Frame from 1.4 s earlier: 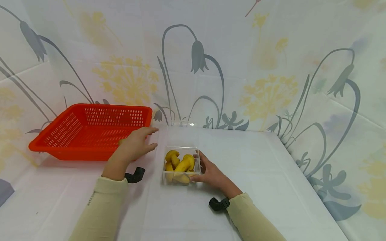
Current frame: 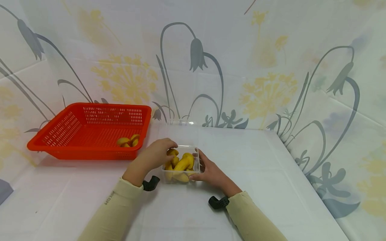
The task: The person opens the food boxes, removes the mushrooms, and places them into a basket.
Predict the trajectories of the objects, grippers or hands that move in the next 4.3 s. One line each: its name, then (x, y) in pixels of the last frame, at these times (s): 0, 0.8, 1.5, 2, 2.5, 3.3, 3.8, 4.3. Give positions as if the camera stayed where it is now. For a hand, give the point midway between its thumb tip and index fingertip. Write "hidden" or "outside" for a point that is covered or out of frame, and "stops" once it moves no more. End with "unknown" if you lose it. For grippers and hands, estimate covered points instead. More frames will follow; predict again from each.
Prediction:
yellow mushroom: (174, 157) (175, 156) (169, 149) (158, 144) (144, 136) (128, 129) (127, 133) (131, 136)
left hand: (178, 153) (179, 150) (171, 141) (160, 133) (144, 126) (126, 118) (126, 122) (132, 129)

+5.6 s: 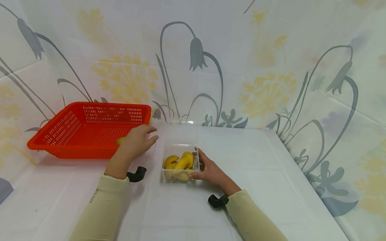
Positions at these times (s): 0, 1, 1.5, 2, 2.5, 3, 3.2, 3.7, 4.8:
yellow mushroom: (184, 161) (184, 161) (184, 161) (186, 161) (187, 160) (188, 157) (188, 154) (186, 145) (163, 127)
left hand: (159, 134) (181, 147) (187, 155) (189, 161) (189, 162) (190, 158) (190, 155) (187, 147) (165, 129)

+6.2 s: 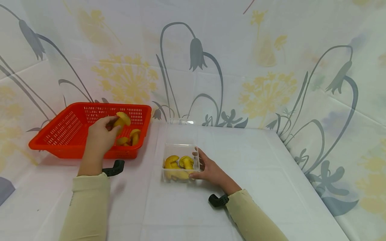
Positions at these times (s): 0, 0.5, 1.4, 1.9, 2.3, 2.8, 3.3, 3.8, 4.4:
yellow mushroom: (121, 121) (117, 128) (113, 135) stops
left hand: (122, 121) (118, 129) (109, 132) (119, 129) (133, 131) (147, 134) (158, 136) (172, 143) (186, 153)

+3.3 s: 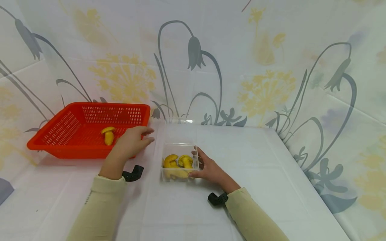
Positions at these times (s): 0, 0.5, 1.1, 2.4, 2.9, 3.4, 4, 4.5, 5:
yellow mushroom: (186, 162) (186, 162) (186, 162) (187, 163) (187, 161) (185, 157) (181, 154) (170, 147) (156, 140)
left hand: (156, 135) (171, 142) (185, 153) (189, 158) (190, 155) (187, 150) (182, 145) (170, 137) (156, 131)

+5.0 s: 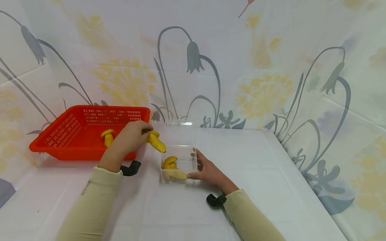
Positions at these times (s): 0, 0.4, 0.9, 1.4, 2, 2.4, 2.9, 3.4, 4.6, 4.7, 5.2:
yellow mushroom: (156, 141) (146, 137) (133, 134) (121, 134) (111, 139) (107, 142) (103, 144) (101, 146) stops
left hand: (155, 133) (145, 129) (130, 126) (118, 126) (108, 132) (105, 136) (104, 139) (108, 138) (141, 135) (144, 137) (163, 143)

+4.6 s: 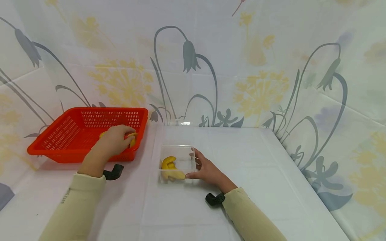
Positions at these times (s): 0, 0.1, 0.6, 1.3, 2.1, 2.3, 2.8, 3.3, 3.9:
yellow mushroom: (174, 174) (174, 174) (174, 174) (174, 174) (174, 174) (174, 174) (174, 173) (175, 166) (177, 160)
left hand: (138, 136) (142, 137) (161, 143) (174, 152) (174, 164) (173, 167) (172, 170) (175, 166) (175, 160)

